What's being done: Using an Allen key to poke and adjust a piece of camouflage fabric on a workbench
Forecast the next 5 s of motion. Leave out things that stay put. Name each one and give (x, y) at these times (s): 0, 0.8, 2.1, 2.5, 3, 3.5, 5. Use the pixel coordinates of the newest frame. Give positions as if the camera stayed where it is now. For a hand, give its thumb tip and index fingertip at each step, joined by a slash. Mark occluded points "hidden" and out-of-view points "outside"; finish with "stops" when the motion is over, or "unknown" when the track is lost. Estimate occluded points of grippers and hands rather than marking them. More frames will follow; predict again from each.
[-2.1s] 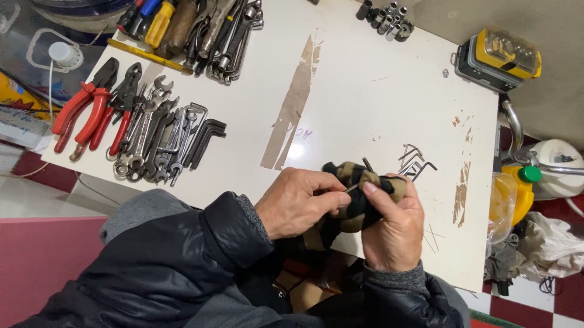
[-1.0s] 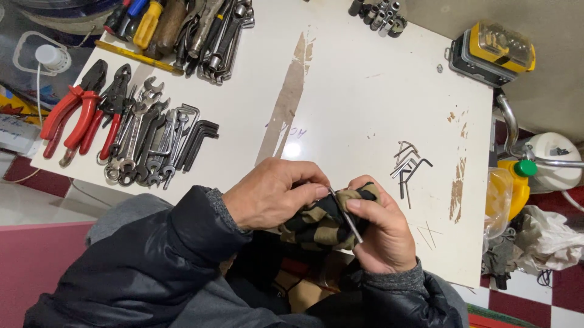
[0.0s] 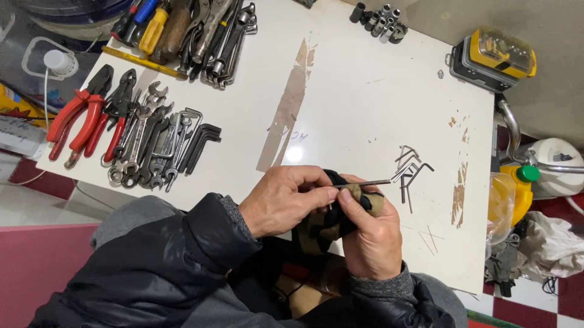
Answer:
camouflage cloth: (333, 215) (337, 212) (329, 211) (327, 207) (322, 217) (318, 211) (317, 217)
long silver Allen key: (361, 184) (358, 181) hidden hidden (321, 175) hidden hidden
left hand: (335, 193)/(332, 202) (338, 194)/(333, 203) (322, 183)/(320, 194) (322, 174)/(322, 183) (313, 174)/(310, 184) (316, 176)/(308, 187) (324, 190)/(326, 186)
right hand: (344, 193)/(342, 180) (354, 188)/(343, 179) (326, 199)/(323, 172) (325, 187)/(326, 170) (329, 191)/(332, 182) (342, 197)/(329, 168) (340, 210)/(329, 179)

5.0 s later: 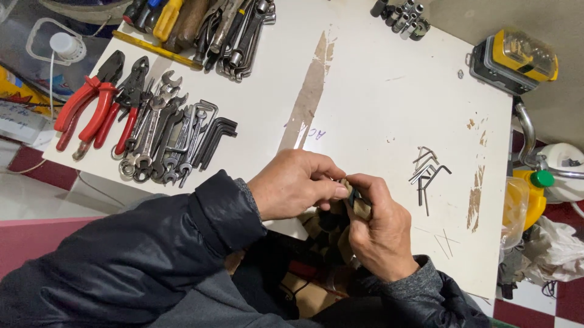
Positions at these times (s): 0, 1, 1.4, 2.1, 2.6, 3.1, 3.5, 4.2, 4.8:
camouflage cloth: (336, 219) (344, 223) (341, 221) (339, 221) (335, 221) (340, 222) (347, 223) (348, 221) (365, 199)
long silver Allen key: hidden hidden (345, 180) (334, 188) (335, 183) (335, 188) (338, 187) (336, 199) (358, 178)
left hand: (347, 192)/(348, 188) (356, 192)/(354, 185) (348, 183)/(352, 178) (339, 176)/(343, 171) (340, 187)/(342, 188) (337, 172)/(338, 167) (333, 171)/(331, 172) (331, 191)/(328, 192) (345, 196)/(345, 205)
right hand: (360, 212)/(351, 180) (353, 207)/(358, 194) (350, 213)/(352, 202) (346, 209)/(352, 198) (335, 205)/(344, 195) (352, 207)/(359, 199) (364, 202)/(370, 194) (365, 198)/(372, 191) (394, 188)/(405, 178)

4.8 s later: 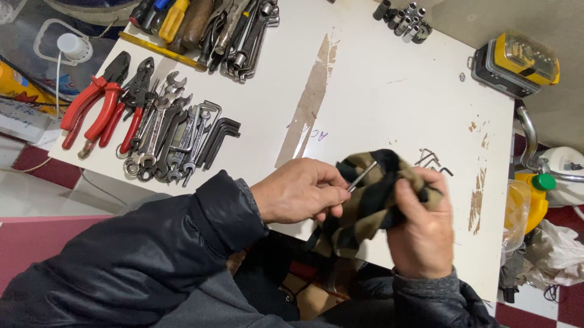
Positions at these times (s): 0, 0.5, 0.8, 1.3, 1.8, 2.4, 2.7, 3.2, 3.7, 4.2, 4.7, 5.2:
long silver Allen key: (360, 178) (359, 194) (366, 194) (359, 194) (365, 189) (365, 189) (367, 197) (368, 197) (369, 198) (370, 198) (369, 195) (359, 201)
left hand: (347, 196)/(347, 204) (358, 200)/(351, 209) (356, 200)/(354, 208) (353, 198)/(339, 206) (350, 197)/(344, 202) (352, 198)/(350, 204) (358, 201)/(348, 208) (358, 202)/(352, 205) (361, 204)/(354, 211) (364, 202)/(348, 219) (359, 196)/(362, 203) (363, 194)/(358, 198)
right hand: (396, 188)/(407, 178) (370, 189)/(387, 181) (397, 177)/(412, 168) (379, 184)/(378, 174) (400, 186)/(398, 173) (391, 195)/(397, 182) (383, 190)/(395, 172) (371, 200)/(381, 179) (377, 205)/(384, 182) (390, 194)/(398, 177) (394, 194)/(405, 178) (379, 199)/(387, 177)

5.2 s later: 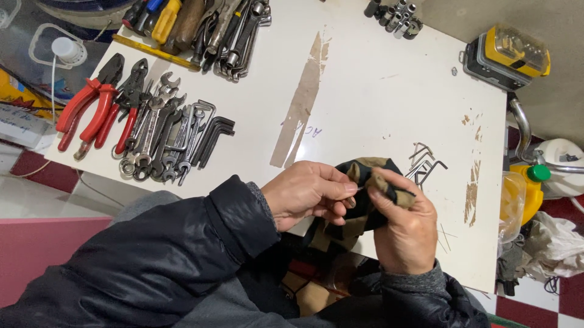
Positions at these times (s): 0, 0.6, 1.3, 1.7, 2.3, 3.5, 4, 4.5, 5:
long silver Allen key: (354, 195) (352, 200) (358, 197) (370, 184) (371, 187) (362, 190) (353, 204) (369, 182) (365, 185)
right hand: (373, 193)/(381, 171) (365, 198)/(374, 174) (377, 194)/(386, 172) (406, 189)/(412, 170) (400, 184)/(412, 167) (375, 192)/(385, 172) (374, 193)/(384, 174) (406, 183)/(417, 167) (405, 187)/(414, 170)

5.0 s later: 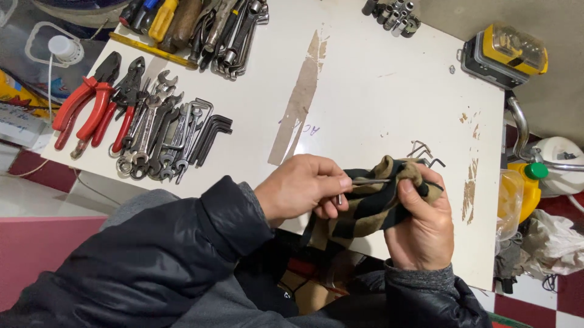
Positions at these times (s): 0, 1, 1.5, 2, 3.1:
camouflage cloth: (370, 202) (366, 205) (354, 187) (353, 188) (339, 212)
left hand: (352, 184)/(348, 196) (352, 185)/(341, 191) (342, 186)/(336, 199) (339, 182)/(336, 196) (333, 174)/(321, 181)
right hand: (404, 185)/(413, 168) (395, 183)/(399, 160) (366, 198)/(375, 154) (359, 198)/(355, 165) (349, 191)/(349, 200)

